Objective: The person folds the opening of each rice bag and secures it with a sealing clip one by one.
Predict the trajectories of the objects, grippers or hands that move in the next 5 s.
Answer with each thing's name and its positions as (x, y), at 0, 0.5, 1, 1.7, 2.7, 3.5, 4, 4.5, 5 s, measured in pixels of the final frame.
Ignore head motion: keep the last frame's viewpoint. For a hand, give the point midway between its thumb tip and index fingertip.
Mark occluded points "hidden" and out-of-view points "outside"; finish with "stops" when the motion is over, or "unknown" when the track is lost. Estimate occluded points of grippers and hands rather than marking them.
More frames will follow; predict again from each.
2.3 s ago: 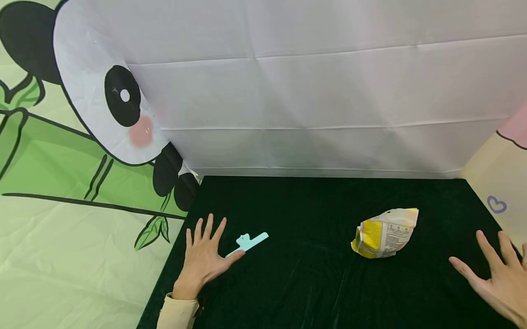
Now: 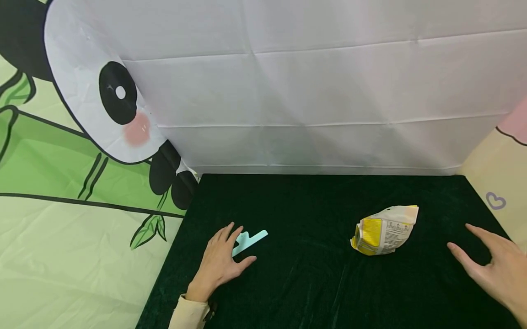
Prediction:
right hand: (453, 230) (446, 228) (440, 226) (435, 224) (431, 224) (422, 223) stops

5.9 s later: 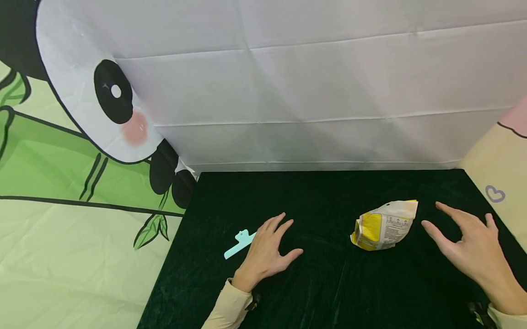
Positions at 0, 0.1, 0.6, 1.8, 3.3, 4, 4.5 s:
right hand: (421, 212) (421, 211) (420, 204) (416, 203) (410, 198) stops

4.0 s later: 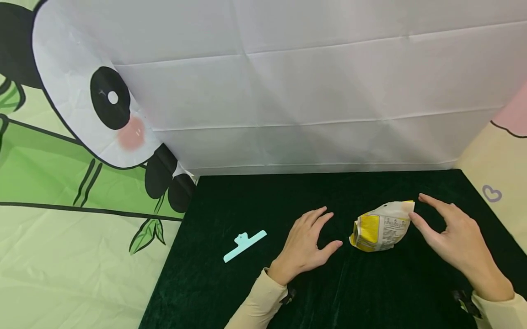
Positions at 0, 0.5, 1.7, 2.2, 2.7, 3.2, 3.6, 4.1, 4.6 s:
left hand: (328, 227) (330, 225) (341, 227) (347, 229) (349, 225) (353, 226) (359, 229) (368, 225) (378, 224)
right hand: (407, 203) (406, 202) (397, 206) (396, 209) (394, 204) (393, 204) (391, 211) (385, 212) (384, 212)

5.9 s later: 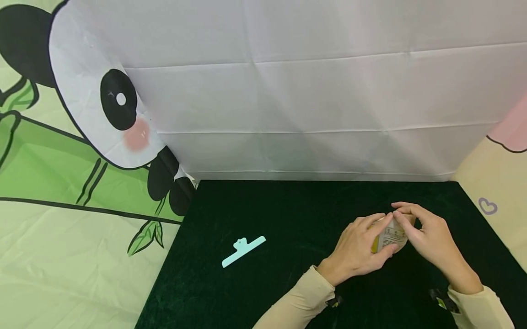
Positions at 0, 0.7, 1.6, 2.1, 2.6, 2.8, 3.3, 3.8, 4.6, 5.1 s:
yellow and white rice bag: (386, 236) (387, 240) (383, 249) (384, 247) (385, 247) (385, 247) (384, 246) (383, 249) stops
left hand: (386, 228) (375, 219) (379, 226) (378, 223) (379, 223) (377, 223) (375, 224) (374, 227) (370, 229) (371, 229)
right hand: (385, 214) (385, 218) (382, 226) (383, 221) (382, 220) (383, 219) (382, 222) (381, 225) (377, 226) (374, 228)

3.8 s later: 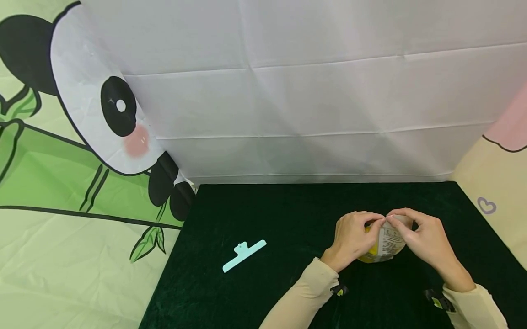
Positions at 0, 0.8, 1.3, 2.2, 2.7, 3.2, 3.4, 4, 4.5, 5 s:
left hand: (375, 219) (371, 221) (371, 221) (366, 223) (363, 227) (362, 227) (364, 228) (366, 224) stops

